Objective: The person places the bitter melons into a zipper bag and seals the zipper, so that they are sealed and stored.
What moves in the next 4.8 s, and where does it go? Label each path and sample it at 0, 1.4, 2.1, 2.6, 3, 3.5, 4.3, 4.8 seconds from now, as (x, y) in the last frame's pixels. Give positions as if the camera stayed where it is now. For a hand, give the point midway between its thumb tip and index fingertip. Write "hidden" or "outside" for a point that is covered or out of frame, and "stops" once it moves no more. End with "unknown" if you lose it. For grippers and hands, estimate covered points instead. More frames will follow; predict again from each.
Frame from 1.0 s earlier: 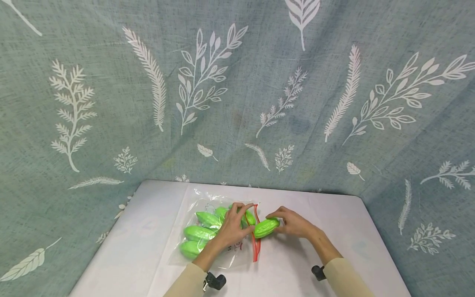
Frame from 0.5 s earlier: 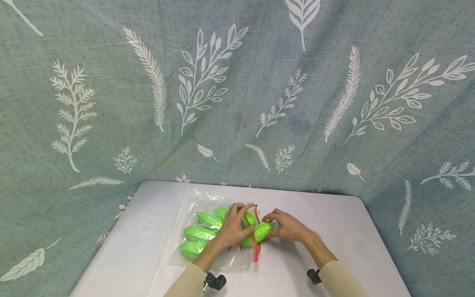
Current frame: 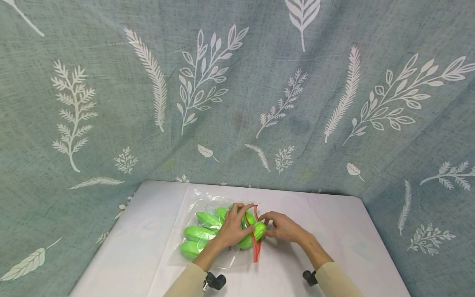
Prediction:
green bitter melon: (252, 236) (237, 243) stops
left hand: (246, 214) (247, 215) (248, 215) (249, 210) (249, 202) (246, 199) (246, 197) (247, 195)
right hand: (252, 226) (246, 229) (247, 227) (255, 214) (255, 205) (252, 203) (248, 200) (248, 197)

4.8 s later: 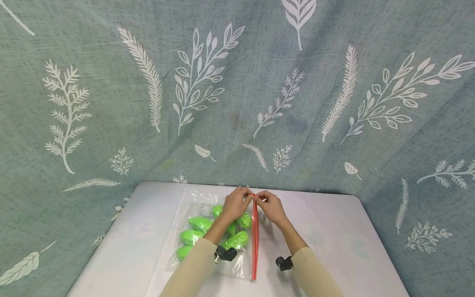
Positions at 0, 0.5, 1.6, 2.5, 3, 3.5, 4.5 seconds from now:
left hand: (245, 195) (242, 194) (236, 192) (225, 189) (219, 188) stops
right hand: (245, 197) (244, 199) (246, 218) (251, 232) (255, 236) (261, 240) (262, 241)

